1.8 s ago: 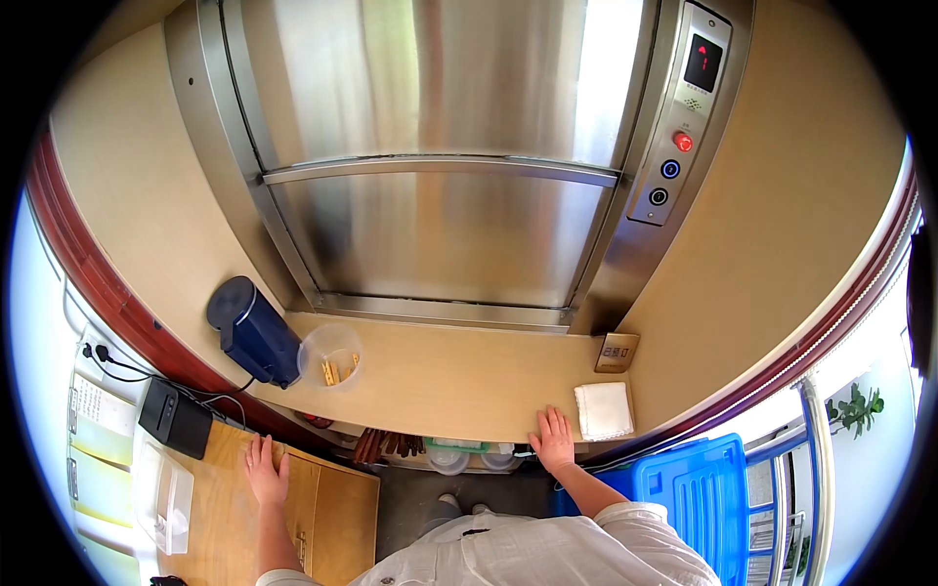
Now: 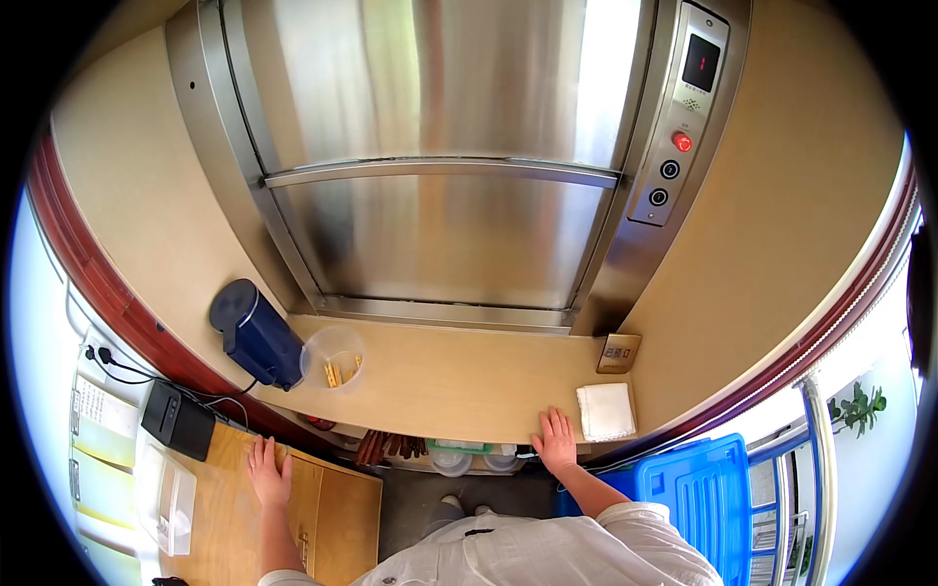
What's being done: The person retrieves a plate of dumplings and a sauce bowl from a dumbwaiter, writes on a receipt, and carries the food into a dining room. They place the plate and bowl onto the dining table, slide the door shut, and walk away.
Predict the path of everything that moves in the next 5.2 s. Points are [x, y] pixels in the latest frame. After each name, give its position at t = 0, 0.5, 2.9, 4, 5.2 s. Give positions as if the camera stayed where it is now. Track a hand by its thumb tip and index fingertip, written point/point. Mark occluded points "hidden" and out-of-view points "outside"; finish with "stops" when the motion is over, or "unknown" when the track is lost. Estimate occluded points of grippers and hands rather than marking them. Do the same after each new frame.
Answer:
steel dumbwaiter door with bar handle: [440, 95] [440, 95] [440, 95] [282, 53] [295, 29]

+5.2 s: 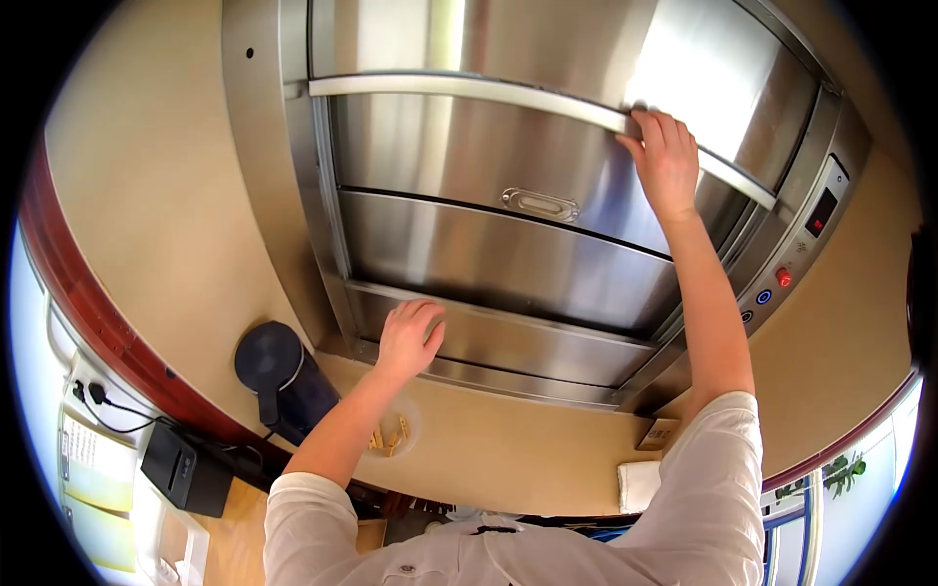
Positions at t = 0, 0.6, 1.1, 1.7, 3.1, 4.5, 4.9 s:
steel dumbwaiter door with bar handle: [564, 37] [747, 33] outside stops
steel dumbwaiter door with recessed handle: [528, 168] [567, 117] [603, 117] [575, 50] [614, 8] stops
white plate of dumplings: hidden hidden hidden [544, 140] [514, 121] [502, 477] outside
left hand: [439, 324]/[440, 313] [542, 205]/[541, 193] [568, 184]/[566, 177] [518, 127]/[511, 132] [458, 142]/[455, 142] [353, 551]/[369, 536] unknown
right hand: [626, 136]/[639, 115] [674, 23]/[687, 10] [588, 197]/[601, 188] [614, 101]/[619, 79] [558, 133]/[555, 135] [644, 357]/[627, 342] outside

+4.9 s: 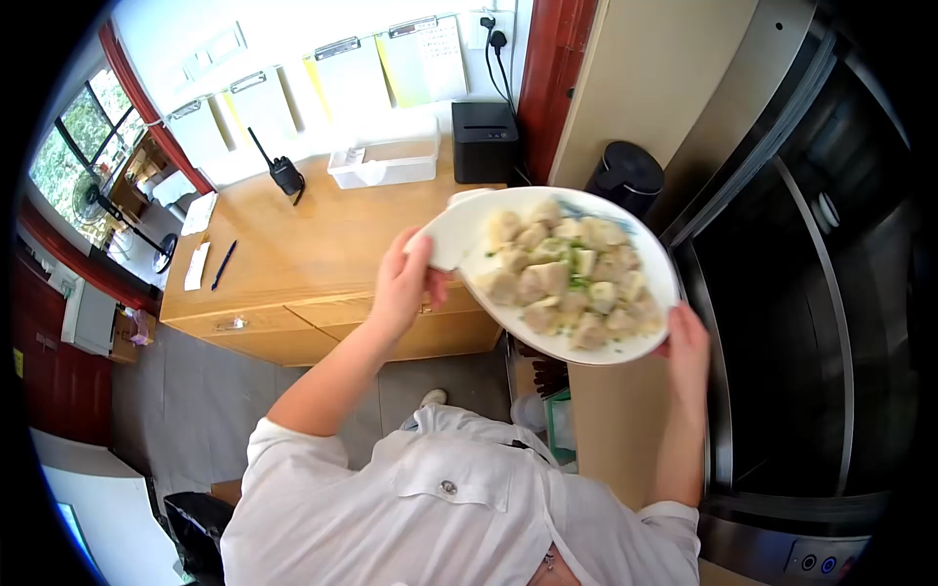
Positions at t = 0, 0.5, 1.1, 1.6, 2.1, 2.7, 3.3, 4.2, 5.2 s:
white plate of dumplings: [560, 274] [342, 182] [417, 232] stops
small bowl of red sauce: [827, 212] [827, 212] [827, 212] [849, 170] [821, 166] [527, 172] [528, 160] [549, 235] [549, 235]
left hand: [425, 236]/[438, 231] [270, 179]/[279, 178] [452, 93]/[443, 113] [648, 86]/[629, 85] [504, 107]/[489, 109] [331, 148]/[329, 147] [305, 135]/[303, 135] [539, 72]/[524, 75] [696, 86]/[688, 80]
right hand: [674, 308]/[664, 298] [384, 171]/[383, 172] [834, 130]/[834, 133] [844, 163]/[851, 168] [816, 161]/[823, 153] [518, 187]/[539, 148] [518, 186]/[541, 134] unknown

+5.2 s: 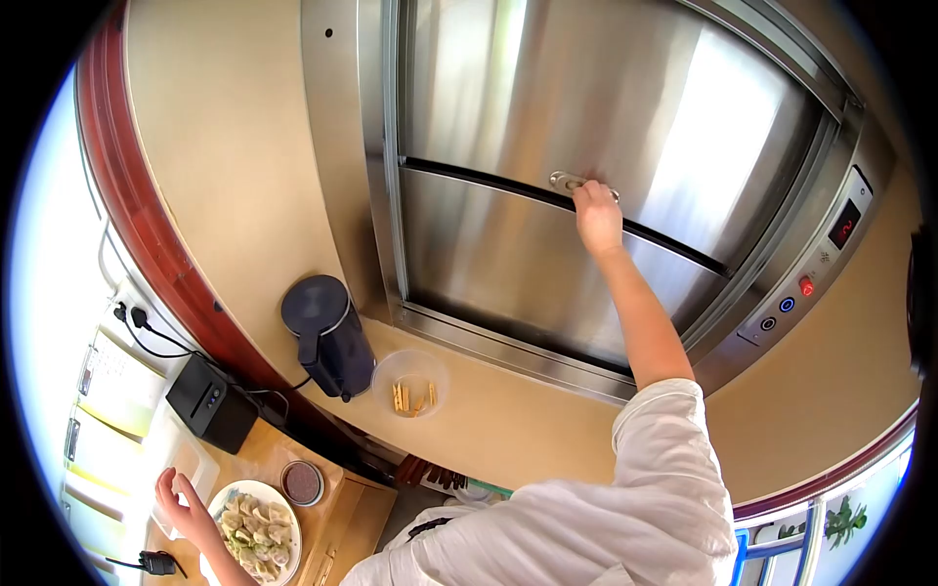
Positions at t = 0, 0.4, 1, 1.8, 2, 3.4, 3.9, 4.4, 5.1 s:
steel dumbwaiter door with bar handle: [769, 37] [769, 37] [702, 47] [617, 153] [575, 146] [609, 157] stops
steel dumbwaiter door with recessed handle: [601, 117] [673, 45] [673, 45] hidden hidden hidden hidden hidden hidden
left hand: [177, 478]/[171, 471] [138, 509]/[130, 498] [210, 462]/[203, 451] [288, 470]/[270, 462] [247, 519]/[233, 514] unknown
right hand: [581, 201]/[581, 198] [693, 54]/[697, 32] [637, 48]/[654, 37] [611, 222]/[619, 210] [616, 228]/[625, 215] unknown

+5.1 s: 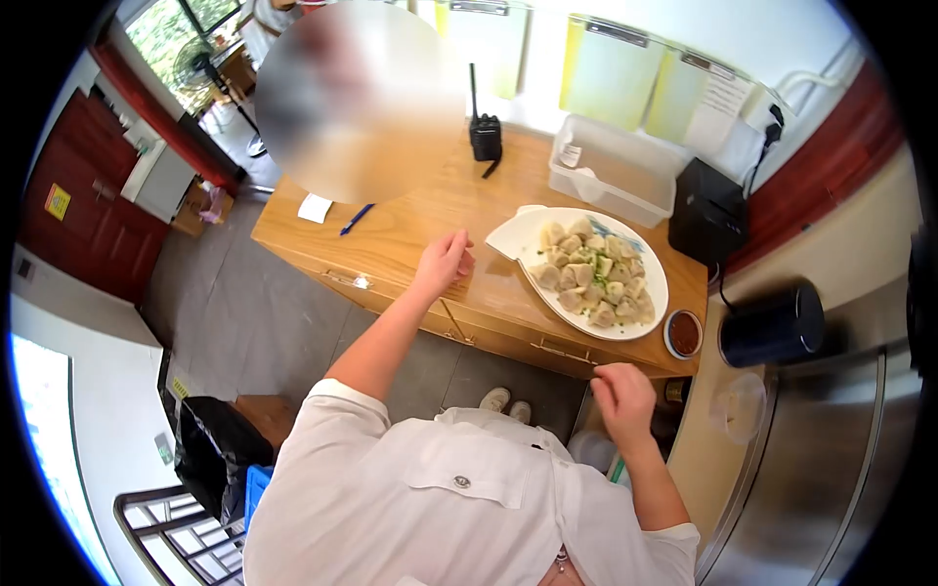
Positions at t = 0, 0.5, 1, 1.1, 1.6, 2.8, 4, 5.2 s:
small bowl of red sauce: [683, 334] [683, 334] [683, 334] [683, 334] [683, 334] [683, 334] [683, 334] [670, 289]
blue pen: [356, 220] [356, 220] [358, 213] [357, 213] [344, 194] [330, 208] [374, 186] [374, 186]
paper receipt with wooden clip: [315, 208] [303, 203] [294, 199] [297, 197] [310, 197] [316, 188] [340, 192] [340, 192]
left hand: [462, 232]/[468, 246] [311, 272]/[306, 268] [298, 233]/[298, 212] [299, 237]/[300, 215] [309, 239]/[314, 216] [309, 233]/[309, 220] [317, 200]/[319, 187] [609, 269]/[619, 287]
right hand: [595, 380]/[604, 372] [426, 342]/[430, 338] [364, 206]/[358, 197] [369, 208]/[364, 202] [329, 188]/[330, 191] [317, 199]/[319, 199] [495, 230]/[502, 225] [657, 304]/[695, 245]

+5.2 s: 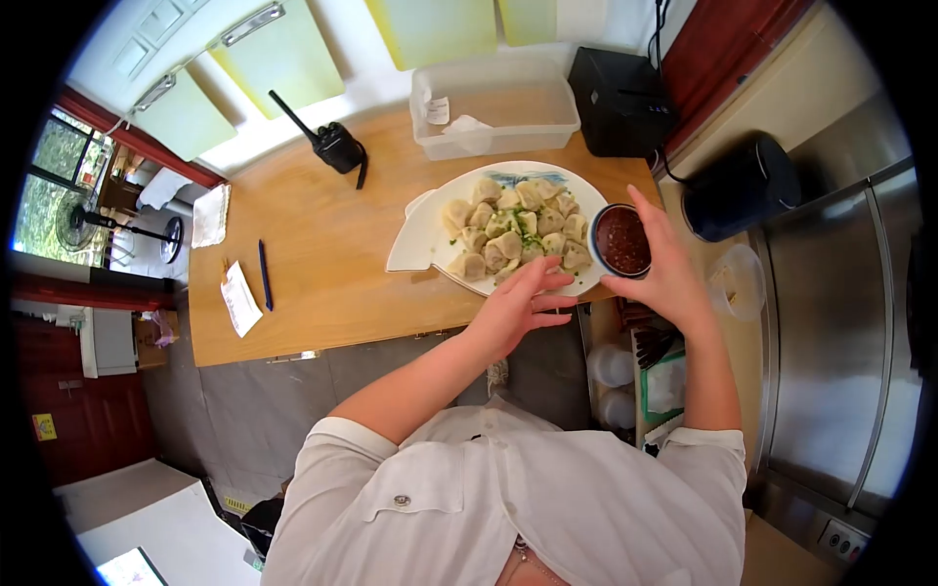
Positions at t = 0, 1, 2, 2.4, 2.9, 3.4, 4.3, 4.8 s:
white plate of dumplings: [513, 229] [531, 242] [525, 261] [523, 277] [527, 278] [493, 281] [335, 374] [303, 375]
small bowl of red sauce: [621, 240] [357, 280] [375, 274] [372, 248] [374, 249] [317, 305] [253, 466] [244, 475]
left hand: [539, 259]/[561, 263] [312, 264]/[360, 250] [333, 259]/[381, 245] [334, 230]/[379, 221] [336, 230]/[383, 222] [276, 295]/[315, 273] [231, 480]/[240, 458] [224, 492]/[228, 468]
right hand: [613, 277]/[635, 187] [623, 202]/[618, 204] [616, 244]/[605, 247] [622, 297]/[605, 291] [621, 313]/[599, 297] [603, 285]/[578, 278] [380, 371]/[364, 363] [331, 356]/[324, 355]

